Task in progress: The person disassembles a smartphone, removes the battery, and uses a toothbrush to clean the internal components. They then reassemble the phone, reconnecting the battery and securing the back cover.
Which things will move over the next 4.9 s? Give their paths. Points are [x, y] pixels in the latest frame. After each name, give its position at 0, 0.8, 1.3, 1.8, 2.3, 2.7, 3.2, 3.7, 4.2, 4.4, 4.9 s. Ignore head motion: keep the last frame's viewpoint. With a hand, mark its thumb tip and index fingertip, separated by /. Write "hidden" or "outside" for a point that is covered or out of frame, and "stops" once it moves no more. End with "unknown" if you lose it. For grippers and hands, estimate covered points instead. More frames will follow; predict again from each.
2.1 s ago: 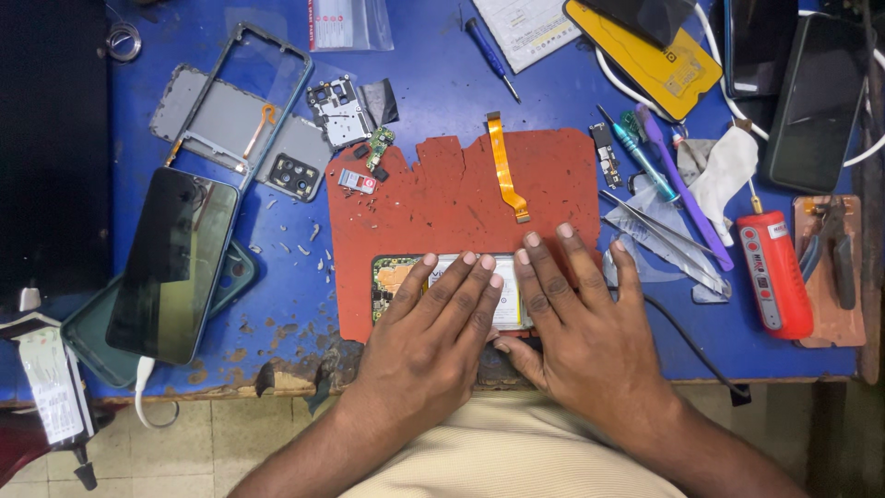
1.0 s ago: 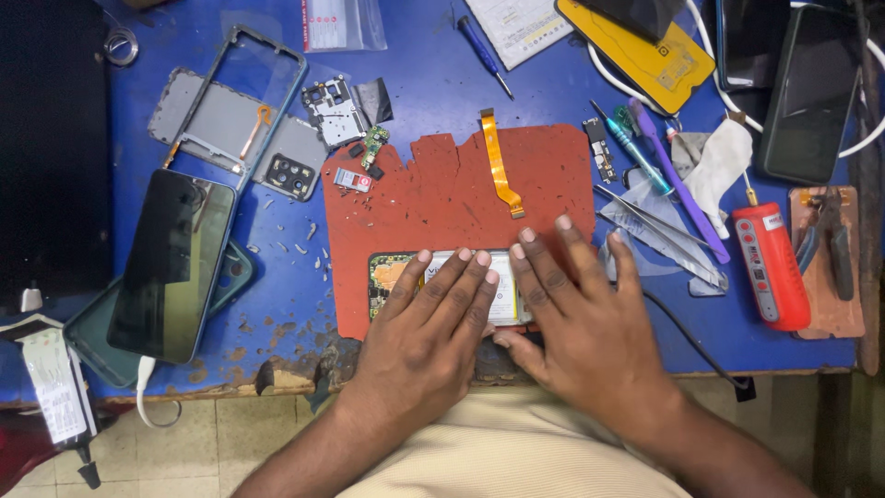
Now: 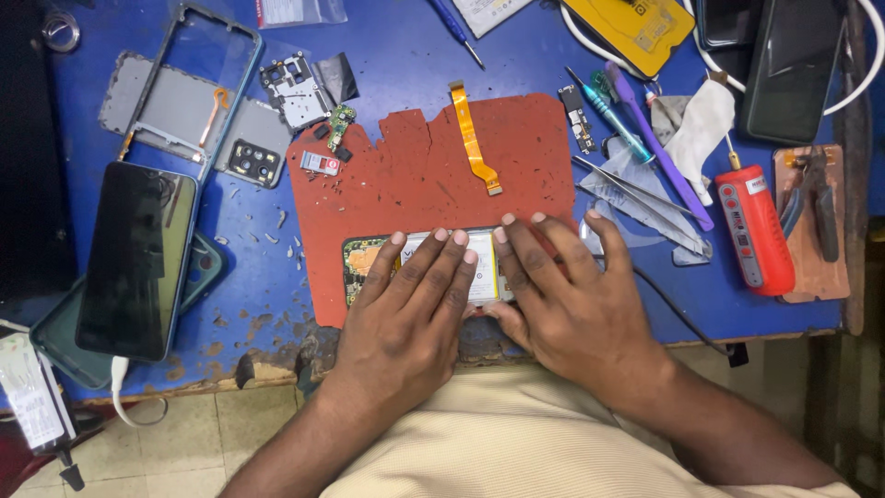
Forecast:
black charging cable: [666, 302] [666, 302] [666, 302] [699, 322] [702, 312] [703, 313] [700, 314] [692, 305] stops
left hand: [454, 312]/[467, 251] [458, 311]/[468, 251] [455, 315]/[467, 254] [477, 269]/[480, 252] [514, 245]/[517, 227] [514, 245]/[512, 229] [480, 270]/[517, 240] [464, 290]/[491, 237] stops
right hand: [490, 307]/[504, 237] [489, 309]/[506, 244] [489, 307]/[503, 241] [549, 273]/[548, 250] [552, 278]/[556, 251] [556, 279]/[555, 253] [553, 279]/[551, 254] [550, 271]/[547, 248] stops

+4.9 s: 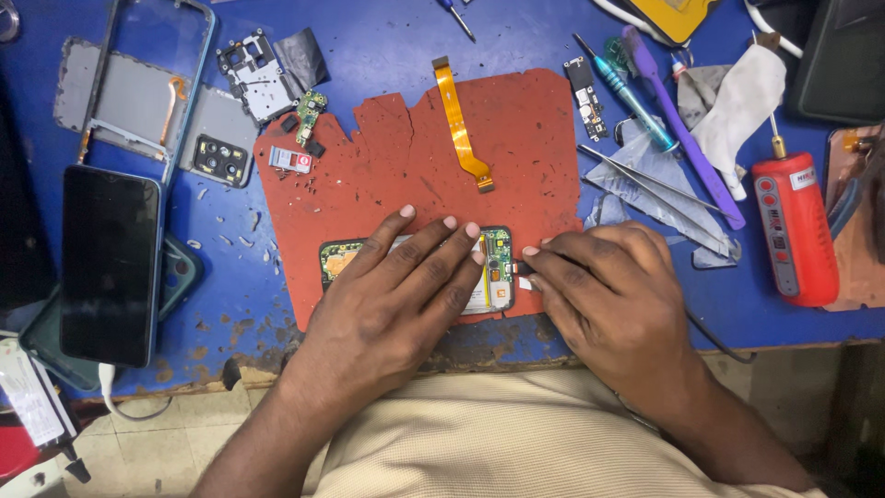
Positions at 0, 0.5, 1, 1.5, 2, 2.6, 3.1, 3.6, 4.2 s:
opened smartphone chassis: [418, 275] [418, 275] [418, 275] [418, 275] [418, 275] [418, 275] [414, 272] [419, 278] [397, 234]
black charging cable: [701, 326] [698, 324] [694, 327] [692, 324] [691, 324] [685, 354] [625, 399] hidden hidden
left hand: [449, 303]/[477, 249] [449, 304]/[474, 250] [451, 309]/[473, 257] [451, 307]/[472, 258] [449, 313]/[475, 255] [386, 294]/[411, 259] [338, 285]/[329, 269] [375, 336]/[365, 275] [296, 258]/[301, 212]
right hand: [541, 282]/[537, 255] [537, 285]/[535, 257] [539, 289]/[535, 259] [539, 287]/[534, 260] [537, 286]/[535, 259] [535, 283]/[536, 261] [505, 286]/[506, 262] [446, 340]/[416, 278] [436, 249]/[420, 219]

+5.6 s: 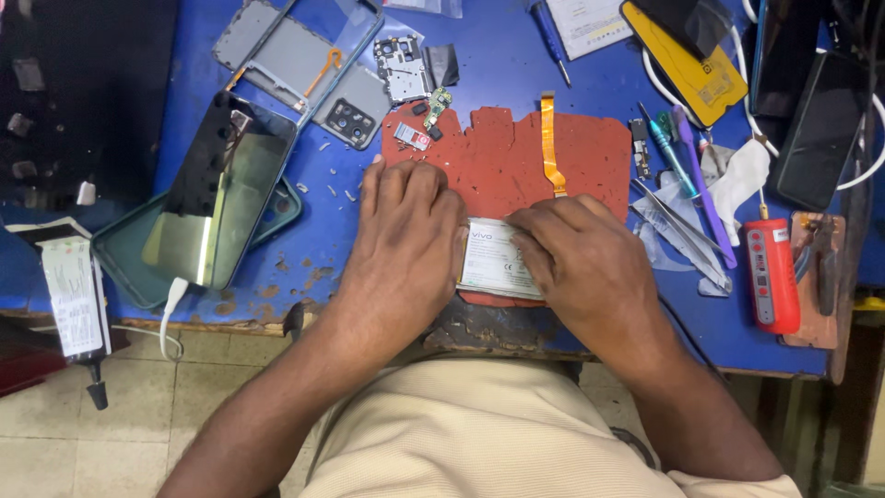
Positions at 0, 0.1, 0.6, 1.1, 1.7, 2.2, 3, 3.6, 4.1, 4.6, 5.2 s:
white Vivo battery: [503, 259] [503, 260] [504, 261] [505, 253] [621, 112] stops
orange flex cable: [549, 145] [549, 145] [549, 145] [549, 145] [549, 145] [549, 145] [549, 145] [549, 145] [549, 145] [538, 216] [525, 301]
orange flex cable: hidden hidden hidden hidden [508, 241] [508, 241] [506, 240] [503, 246] [554, 49] [541, 43] [541, 43]
left hand: [461, 232]/[455, 209] [460, 230]/[454, 207] [481, 282]/[480, 212] [488, 293]/[484, 192] [487, 272]/[482, 196] [462, 244]/[466, 227] [462, 236]/[460, 225] [460, 239]/[463, 224] [447, 225]/[436, 205] [417, 228]/[415, 215] [517, 267]/[508, 242]
right hand: [518, 241]/[516, 220] [516, 239]/[518, 222] [517, 239]/[525, 225] [535, 238]/[542, 225] [665, 75]/[666, 57] [576, 195]/[573, 178] [555, 246]/[563, 225] [560, 247]/[571, 222] [628, 47]/[633, 38] [548, 114]/[565, 100] [523, 279]/[537, 215]

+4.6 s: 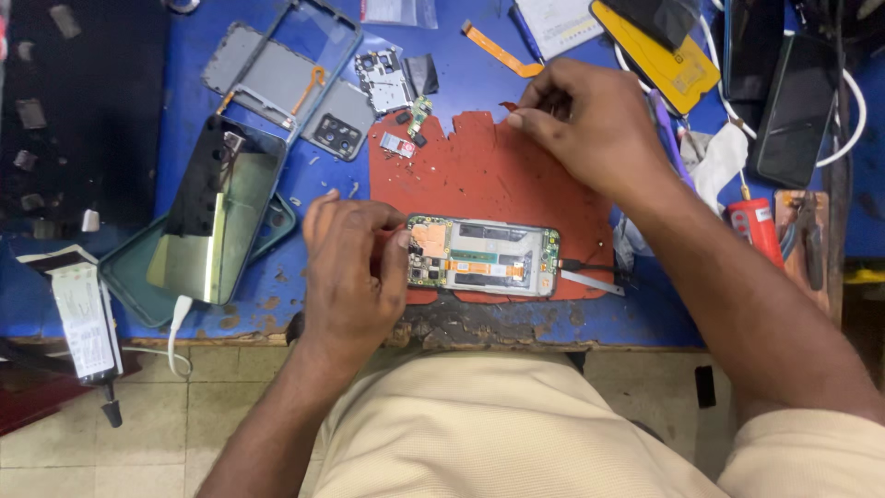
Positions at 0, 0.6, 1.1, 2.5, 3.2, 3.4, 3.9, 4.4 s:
orange flex cable: [516, 210] [510, 294] [481, 242] [449, 257] hidden hidden hidden hidden
purple toothbrush: [671, 145] [671, 145] [671, 145] [671, 145] outside outside outside outside
left hand: [399, 232]/[395, 219] [493, 257]/[482, 234] [454, 224]/[435, 242] [441, 242]/[430, 225] outside unknown
right hand: [514, 118]/[528, 104] [505, 272]/[511, 210] [512, 259]/[509, 240] [521, 277]/[517, 269] outside outside unknown

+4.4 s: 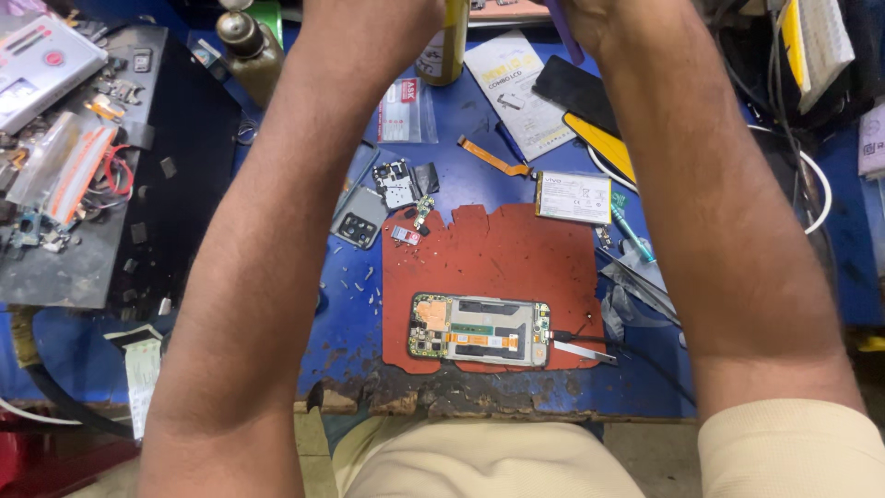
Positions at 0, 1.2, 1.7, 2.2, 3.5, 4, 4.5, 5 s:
orange flex cable: hidden [498, 309] [503, 307] [487, 266] hidden hidden hidden hidden
purple toothbrush: [564, 30] [575, 283] [566, 274] [620, 280] [566, 295] [569, 297] [570, 297] [562, 295]
left hand: outside [506, 275]/[516, 269] [507, 272]/[518, 267] [483, 257]/[496, 244] [503, 287]/[503, 284] [508, 291]/[510, 286] [513, 294]/[513, 288] [515, 296]/[518, 288]
right hand: [550, 9]/outside [547, 290]/[532, 260] [542, 285]/[530, 254] [600, 281]/[584, 252] [543, 298]/[531, 275] [546, 301]/[536, 277] stops

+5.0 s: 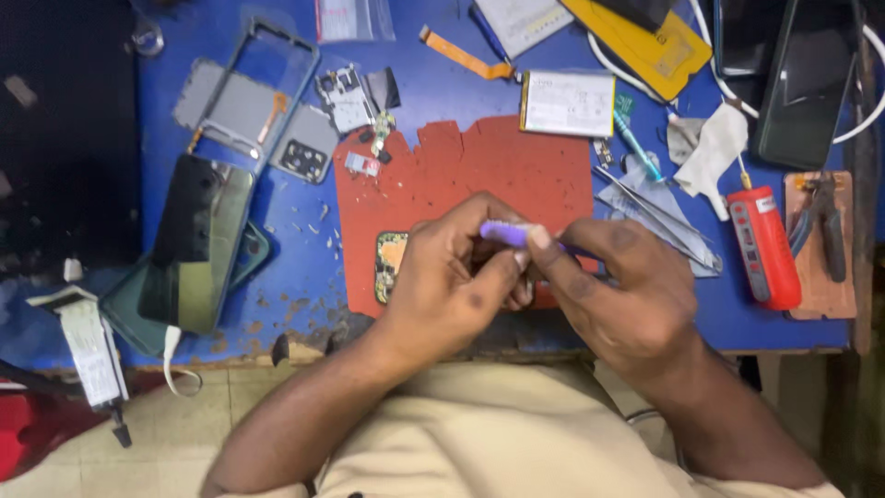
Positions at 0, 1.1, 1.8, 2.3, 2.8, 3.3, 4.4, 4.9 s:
orange flex cable: hidden hidden [504, 256] [503, 254] [504, 256] [504, 256] [473, 228] hidden
purple toothbrush: [573, 249] [580, 251] [623, 227] [619, 225] [614, 227] [612, 227] [576, 299] [561, 281]
left hand: [513, 250]/[517, 241] [521, 253]/[524, 243] [507, 245]/[515, 223] [506, 245]/[512, 220] [506, 246]/[514, 224] [505, 247]/[510, 228] [446, 193]/[433, 170] [494, 299]/[502, 253]
right hand: [549, 256]/[544, 239] [567, 252]/[556, 229] [614, 224]/[613, 191] [607, 228]/[608, 194] [603, 230]/[603, 197] [600, 230]/[601, 197] [520, 305]/[525, 275] [547, 295]/[547, 276]

